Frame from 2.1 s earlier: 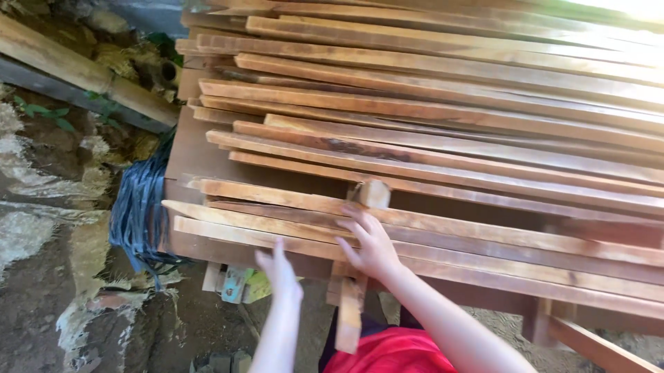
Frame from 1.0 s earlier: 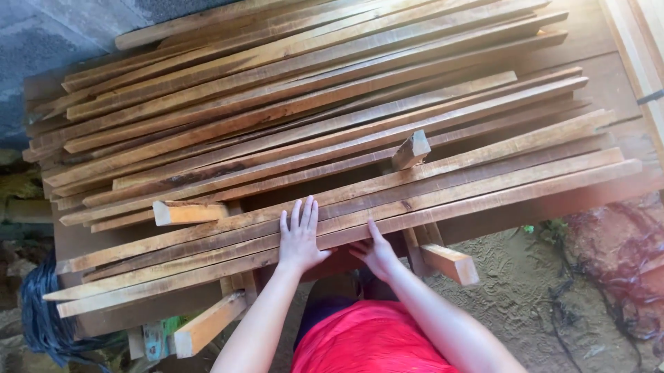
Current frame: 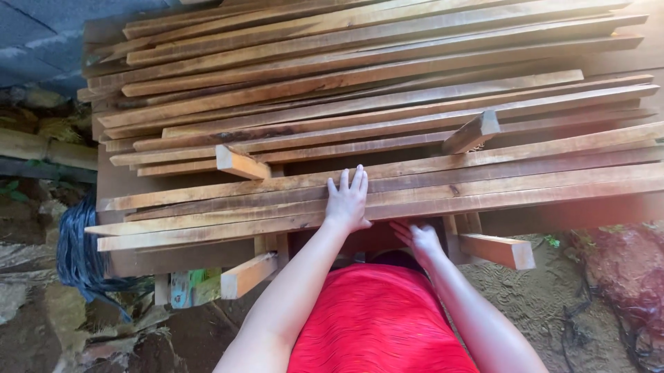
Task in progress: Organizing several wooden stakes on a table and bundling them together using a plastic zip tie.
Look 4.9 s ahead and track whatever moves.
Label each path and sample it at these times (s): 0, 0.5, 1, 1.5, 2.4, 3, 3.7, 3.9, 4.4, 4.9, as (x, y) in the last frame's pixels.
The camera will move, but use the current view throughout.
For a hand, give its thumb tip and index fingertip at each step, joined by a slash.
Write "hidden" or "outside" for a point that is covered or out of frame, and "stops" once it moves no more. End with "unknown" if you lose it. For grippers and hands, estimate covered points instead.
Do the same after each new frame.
bundle of wooden stakes: (382, 197) (381, 192) (378, 196) (368, 193) (378, 198) (374, 199) (373, 195) (373, 196) (378, 193) (384, 198)
left hand: (368, 226)/(363, 171) (367, 222)/(361, 168) (323, 216)/(331, 180) (303, 222)/(314, 185) (349, 229)/(351, 177) (348, 227)/(352, 175) (349, 226)/(352, 175) (348, 228)/(351, 175) (340, 211)/(354, 185) (341, 211)/(355, 184)
right hand: (409, 221)/(401, 217) (409, 220)/(403, 219) (397, 226)/(393, 232) (339, 230)/(327, 184) (417, 219)/(417, 208) (396, 228)/(393, 224) (376, 226)/(372, 223) (377, 225)/(371, 221) (385, 202)/(375, 208) (388, 199)/(375, 209)

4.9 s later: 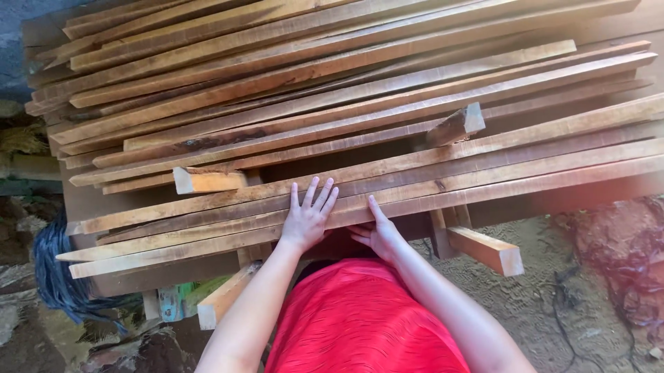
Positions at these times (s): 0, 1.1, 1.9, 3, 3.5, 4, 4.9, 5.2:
bundle of wooden stakes: (365, 197) (362, 207) (357, 210) (347, 216) stops
left hand: (322, 215)/(334, 187) (339, 188)/(327, 191) (339, 191)/(328, 192) (334, 193)/(325, 194) stops
right hand: (370, 198)/(359, 207) (348, 192)/(385, 184) (350, 184)/(365, 191) (353, 182)/(357, 184) (335, 186)/(342, 190) (342, 186)/(355, 187) (331, 189)/(319, 189) (342, 191)/(325, 194)

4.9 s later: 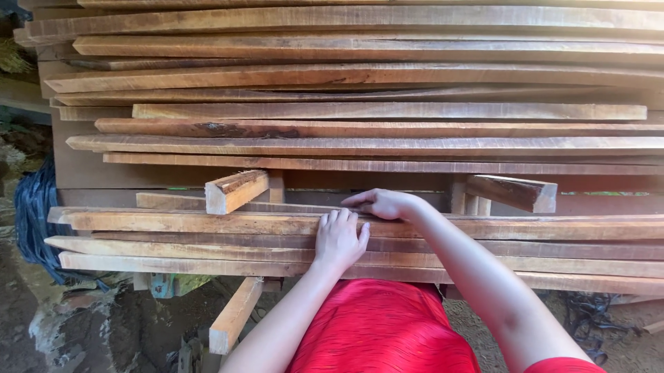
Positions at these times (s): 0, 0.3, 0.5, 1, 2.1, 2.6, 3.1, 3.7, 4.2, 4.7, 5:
bundle of wooden stakes: (371, 247) (371, 246) (373, 247) (373, 243) (348, 256) (297, 240) (289, 237) (271, 256) (350, 233) (376, 239) (372, 225)
left hand: (366, 226)/(353, 219) (365, 225)/(352, 221) (364, 220)/(351, 217) (340, 206)/(325, 223) (342, 280)/(325, 254) (159, 254)/(169, 253) (172, 255)/(192, 237) (200, 286)/(213, 272) (288, 266)/(290, 258) (287, 237)/(294, 230) (281, 231)/(294, 226)
right hand: (358, 212)/(344, 206) (369, 214)/(348, 210) (359, 211)/(350, 212) (356, 213)/(366, 208) (318, 247)/(313, 228) (157, 236)/(176, 191) (158, 220)/(189, 191) (209, 226)/(206, 212) (400, 264)/(392, 273) (443, 247)/(425, 240) (440, 233)/(424, 225)

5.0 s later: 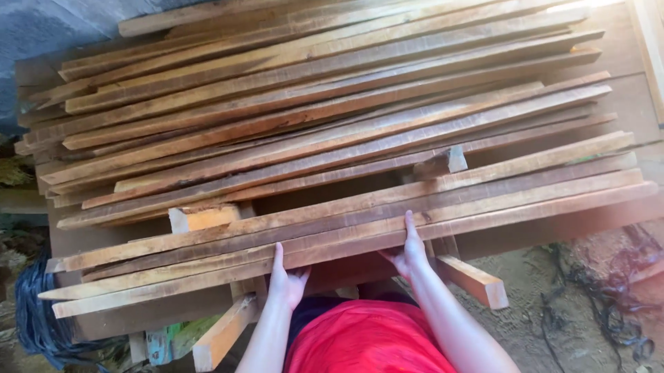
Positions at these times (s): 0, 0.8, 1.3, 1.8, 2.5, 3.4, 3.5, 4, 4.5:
bundle of wooden stakes: (355, 226) (355, 216) (353, 214) (340, 216) (335, 222) (327, 223) (328, 220) (305, 235) (265, 252)
left hand: (276, 247)/(289, 246) (340, 258)/(324, 205) (341, 255)/(327, 201) (342, 254)/(326, 203) (334, 255)/(324, 204) (335, 251)/(324, 205) (333, 252)/(324, 208) (342, 255)/(323, 207) (187, 312)/(172, 303)
right hand: (412, 215)/(402, 218) (451, 215)/(428, 244) (404, 225)/(396, 231) (336, 219)/(350, 184) (358, 250)/(341, 200) (313, 201)/(340, 202) (314, 204)/(342, 199) (312, 193)/(311, 186) (213, 281)/(197, 245)

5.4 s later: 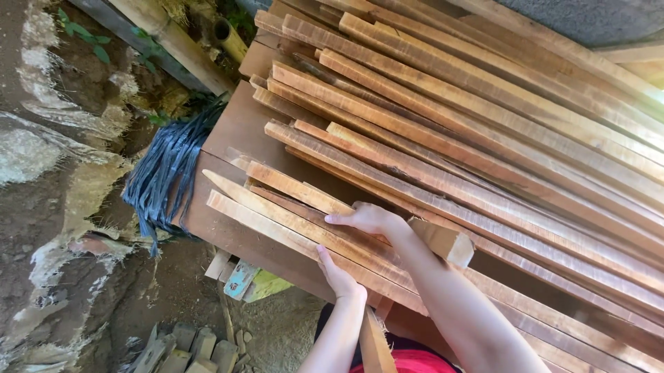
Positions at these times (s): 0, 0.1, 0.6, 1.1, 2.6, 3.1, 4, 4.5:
bundle of wooden stakes: (456, 295) (457, 294) (457, 297) (456, 303) (415, 272) (415, 272) (415, 272) (439, 301)
black plastic tie strip: hidden hidden hidden hidden (166, 200) (185, 201) (374, 247) (377, 261)
left hand: (316, 248)/(320, 246) (315, 249)/(320, 247) (315, 244)/(327, 240) (315, 247)/(322, 243) (143, 203)/(147, 197) (164, 198)/(166, 187) (276, 245)/(289, 241) (277, 247)/(302, 228)
right hand: (329, 223)/(355, 207) (328, 223)/(353, 208) (327, 218)/(355, 205) (320, 222)/(347, 202) (178, 185)/(189, 188) (189, 187)/(193, 184) (321, 182)/(316, 176) (318, 186)/(331, 196)

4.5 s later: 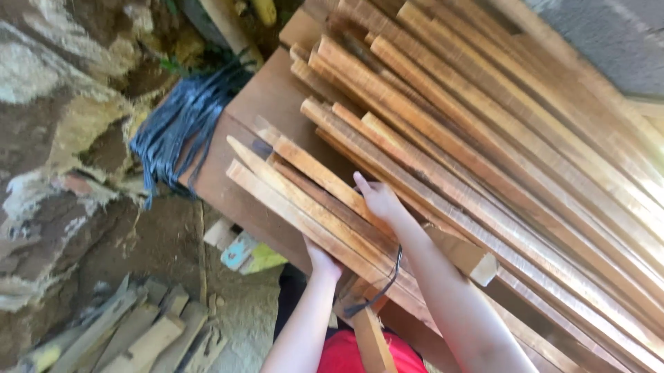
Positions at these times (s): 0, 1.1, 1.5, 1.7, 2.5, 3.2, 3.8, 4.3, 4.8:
black plastic tie strip: (397, 264) (369, 299) (382, 288) (397, 247) (374, 231) (406, 209) (420, 204) (400, 206) (400, 204)
left hand: (301, 228)/(325, 215) (322, 260)/(330, 251) (326, 281)/(334, 267) (331, 292)/(336, 278) (375, 243)/(378, 234) (392, 253)/(392, 254) (392, 255)/(398, 254) (404, 220)/(415, 213) (400, 223)/(411, 214)
right hand: (357, 177)/(361, 190) (389, 262)/(394, 239) (408, 279)/(401, 267) (400, 254)/(400, 247) (380, 230)/(374, 221) (400, 211)/(395, 205) (408, 204)/(402, 204) (401, 211)/(397, 207) (409, 204)/(403, 199)

